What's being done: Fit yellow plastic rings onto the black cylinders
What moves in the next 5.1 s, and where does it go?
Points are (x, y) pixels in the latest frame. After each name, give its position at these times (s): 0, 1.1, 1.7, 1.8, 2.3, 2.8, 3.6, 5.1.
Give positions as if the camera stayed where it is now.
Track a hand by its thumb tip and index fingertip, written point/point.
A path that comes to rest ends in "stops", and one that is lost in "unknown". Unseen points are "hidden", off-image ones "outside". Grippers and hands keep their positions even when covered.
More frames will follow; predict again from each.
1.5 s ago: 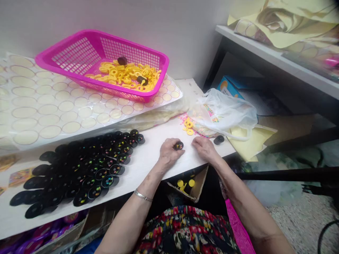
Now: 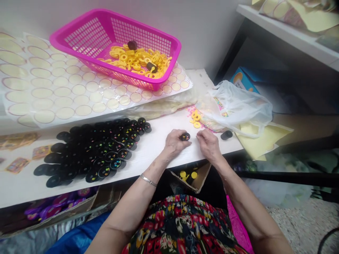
yellow plastic ring: (197, 125) (197, 125) (192, 123) (192, 123) (186, 135) (185, 135) (186, 135) (186, 141)
left hand: (190, 142)/(187, 135) (190, 142)/(189, 139) (189, 145)/(188, 137) (190, 146)/(188, 137) (177, 137)/(179, 130) (182, 131)/(182, 131) (185, 132)/(183, 133) (193, 149)/(186, 139)
right hand: (199, 136)/(196, 138) (188, 137)/(183, 137) (193, 128)/(193, 125) (193, 127)/(192, 125) (185, 138)/(185, 133) (184, 137)/(184, 135) (184, 137)/(184, 135) (193, 141)/(193, 143)

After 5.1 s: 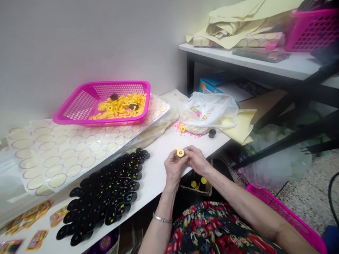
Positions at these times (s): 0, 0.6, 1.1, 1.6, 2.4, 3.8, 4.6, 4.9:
black cylinder: (181, 155) (196, 164) (207, 171) (214, 178) hidden hidden hidden hidden
yellow plastic ring: (180, 152) (198, 162) (210, 170) (220, 179) hidden hidden hidden hidden
black cylinder: (146, 155) (146, 155) (146, 155) (146, 155) hidden (175, 156) (179, 154) (179, 155)
left hand: (188, 157)/(181, 151) (201, 167)/(195, 157) (214, 178)/(209, 163) (224, 184)/(222, 175) (164, 159)/(162, 153) (178, 159)/(177, 153) (183, 157)/(180, 153) (182, 156)/(181, 154)
right hand: (184, 150)/(186, 152) (200, 164)/(205, 162) (210, 154)/(204, 163) (222, 187)/(207, 170) unknown

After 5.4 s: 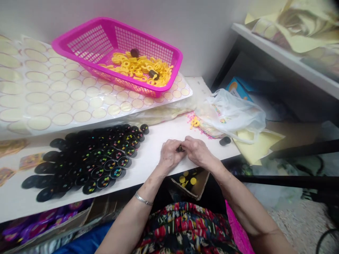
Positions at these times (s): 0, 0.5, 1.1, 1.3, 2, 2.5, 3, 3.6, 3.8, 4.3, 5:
black cylinder: (181, 148) (183, 147) (184, 147) (185, 147) (180, 150) (180, 149) (188, 151) (188, 149) (190, 149) (212, 176) (226, 195)
yellow plastic ring: (196, 123) (195, 130) (194, 138) (196, 142) (184, 145) (181, 144) (182, 148) (183, 149) (183, 145) (195, 164) (204, 181)
left hand: (185, 151)/(185, 148) (185, 152)/(184, 147) (186, 152)/(184, 146) (186, 152)/(184, 145) (186, 151)/(184, 146) (180, 151)/(179, 137) (185, 142)/(182, 144) (184, 142)/(181, 144) (185, 146)/(176, 138) (200, 173)/(195, 159) (208, 193)/(209, 177)
right hand: (187, 147)/(182, 149) (194, 127)/(191, 125) (199, 143)/(197, 141) (198, 146)/(196, 140) (185, 149)/(184, 142) (182, 149)/(181, 146) (185, 144)/(183, 143) (185, 140)/(184, 145) (187, 141)/(185, 145) (202, 159)/(198, 164) (208, 188)/(197, 176)

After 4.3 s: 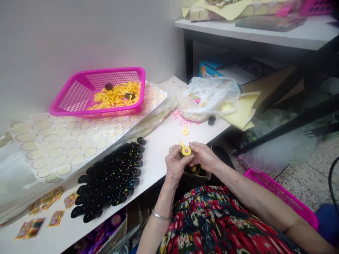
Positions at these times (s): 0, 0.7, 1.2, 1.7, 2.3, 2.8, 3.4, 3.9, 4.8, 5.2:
black cylinder: (185, 153) (194, 162) (197, 167) (196, 166) hidden hidden hidden hidden hidden hidden
yellow plastic ring: (186, 151) (197, 161) (201, 167) (199, 165) (193, 169) hidden hidden hidden hidden hidden
black cylinder: (141, 141) (141, 141) (141, 141) (141, 141) (141, 141) (156, 141) (173, 141) (176, 142) stops
left hand: (191, 156)/(185, 148) (202, 169)/(200, 156) (205, 174)/(204, 165) (204, 172)/(205, 166) (166, 140)/(167, 137) (143, 142)/(144, 141) (179, 142)/(172, 136) (180, 145)/(177, 140) (182, 144)/(179, 141) (180, 144)/(179, 142)
right hand: (188, 145)/(188, 150) (199, 165)/(190, 160) (203, 173)/(189, 165) (198, 173)/(188, 165) (201, 170)/(198, 171) (193, 136)/(192, 139) (181, 123)/(180, 124) (190, 138)/(188, 142) (182, 138)/(182, 140) (176, 140)/(176, 143)

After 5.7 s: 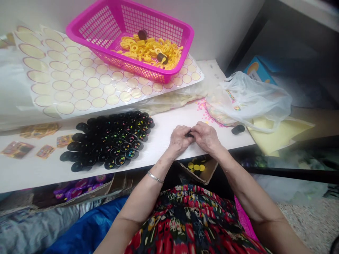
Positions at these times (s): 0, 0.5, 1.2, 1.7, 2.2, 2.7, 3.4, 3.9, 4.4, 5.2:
black cylinder: (190, 134) (192, 134) (192, 135) (193, 135) (195, 135) (198, 137) (197, 136) (198, 138) (200, 137) (218, 173)
yellow plastic ring: (204, 127) (204, 127) (194, 131) (193, 132) (194, 132) (195, 134) (195, 134) (195, 136) (197, 133) (215, 170)
left hand: (194, 137)/(195, 134) (195, 139)/(193, 134) (194, 137)/(192, 135) (191, 137)/(191, 135) (193, 129)/(194, 132) (197, 131)/(196, 133) (197, 127)/(195, 132) (200, 126)/(195, 134) (205, 143)/(201, 134) (217, 178)/(221, 174)
right hand: (193, 132)/(191, 135) (203, 129)/(207, 129) (194, 134)/(194, 131) (192, 135)/(192, 132) (190, 139)/(191, 129) (199, 128)/(193, 131) (197, 129)/(196, 132) (197, 126)/(197, 132) (205, 130)/(203, 136) (222, 173)/(209, 162)

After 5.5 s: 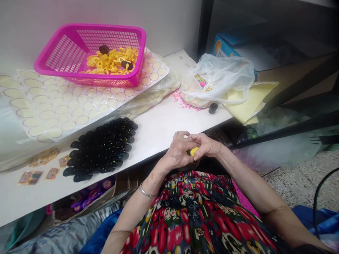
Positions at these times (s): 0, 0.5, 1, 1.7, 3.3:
left hand: (198, 157)/(201, 152) (196, 161)/(194, 152) (152, 133)/(151, 129) (137, 125)/(138, 126) (140, 123)/(133, 115)
right hand: (196, 159)/(187, 146) (194, 162)/(180, 144) (189, 158)/(185, 154) (191, 155)/(187, 154) (107, 69)/(113, 64)

